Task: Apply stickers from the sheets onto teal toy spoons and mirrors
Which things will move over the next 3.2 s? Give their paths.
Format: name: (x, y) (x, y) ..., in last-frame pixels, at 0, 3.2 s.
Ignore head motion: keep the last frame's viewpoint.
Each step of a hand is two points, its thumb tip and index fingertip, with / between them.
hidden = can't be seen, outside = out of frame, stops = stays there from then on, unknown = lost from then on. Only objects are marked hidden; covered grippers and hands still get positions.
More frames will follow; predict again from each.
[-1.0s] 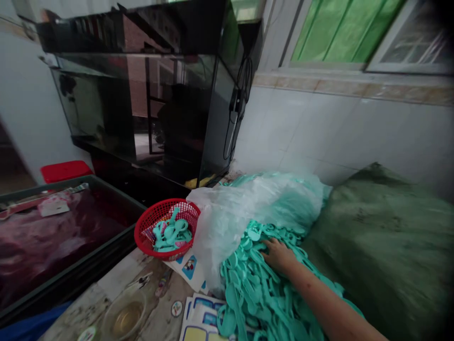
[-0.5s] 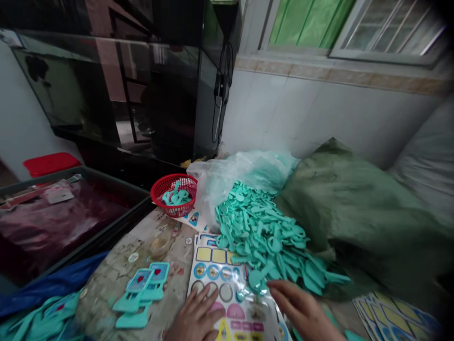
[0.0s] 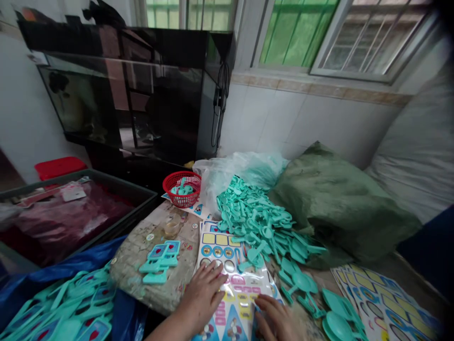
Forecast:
colorful sticker sheet: (231, 289) (236, 303)
heap of teal plastic toys: (255, 218) (248, 212)
left hand: (221, 291)/(230, 277) (228, 325)/(233, 304)

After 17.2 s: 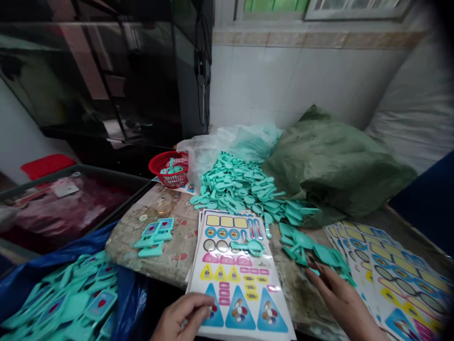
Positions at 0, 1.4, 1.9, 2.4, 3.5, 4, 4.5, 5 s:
teal round-headed toy mirror: (250, 247) (229, 320) (190, 284) hidden (200, 283) (201, 280) stops
right hand: (306, 272)/(304, 268) (228, 306)/(225, 314) (225, 254)/(221, 256) (223, 251)/(221, 257) (223, 248)/(221, 253) (221, 248)/(222, 254) (219, 249)/(220, 254) (212, 255)/(223, 258)

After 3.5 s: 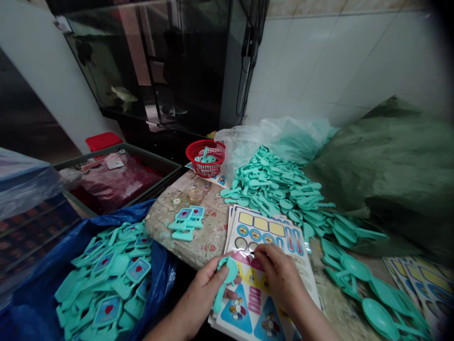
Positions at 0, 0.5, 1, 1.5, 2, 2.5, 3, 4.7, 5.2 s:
teal round-headed toy mirror: (226, 278) (227, 276) (227, 276) (229, 275) (236, 277) (250, 298) (252, 300) (219, 223) (219, 223)
teal round-headed toy mirror: hidden hidden hidden hidden (313, 238) (313, 238) (313, 238) hidden (322, 239)
pink semicircle sticker: (242, 258) (242, 257) (241, 257) (242, 258) (258, 273) (251, 285) (252, 288) (222, 218) (222, 218)
left hand: (228, 266)/(231, 259) (230, 262)/(235, 256) (232, 262)/(235, 258) (231, 262)/(235, 256) (238, 267)/(247, 262) (250, 285)/(256, 274) (251, 288)/(256, 275) unknown
right hand: (258, 252)/(254, 256) (254, 251)/(254, 257) (251, 251)/(251, 256) (244, 256)/(255, 262) (262, 275)/(268, 289) (259, 285)/(268, 299) (260, 286)/(269, 301) (292, 227)/(294, 234) (320, 246)/(330, 258)

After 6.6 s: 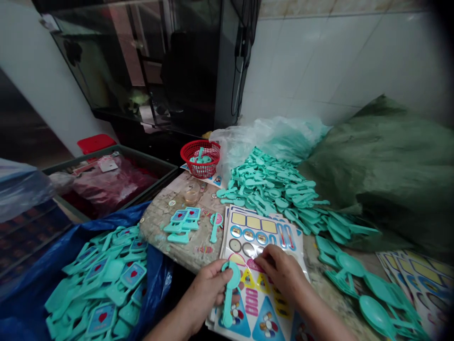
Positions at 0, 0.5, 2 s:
teal round-headed toy mirror: (230, 286) (228, 288) (243, 300)
pink semicircle sticker: (255, 264) (257, 267) (244, 282)
left hand: (235, 268)/(239, 268) (235, 268)/(238, 269) (237, 291)/(239, 271)
right hand: (259, 257)/(263, 262) (259, 272)/(270, 279) (251, 283)/(258, 296)

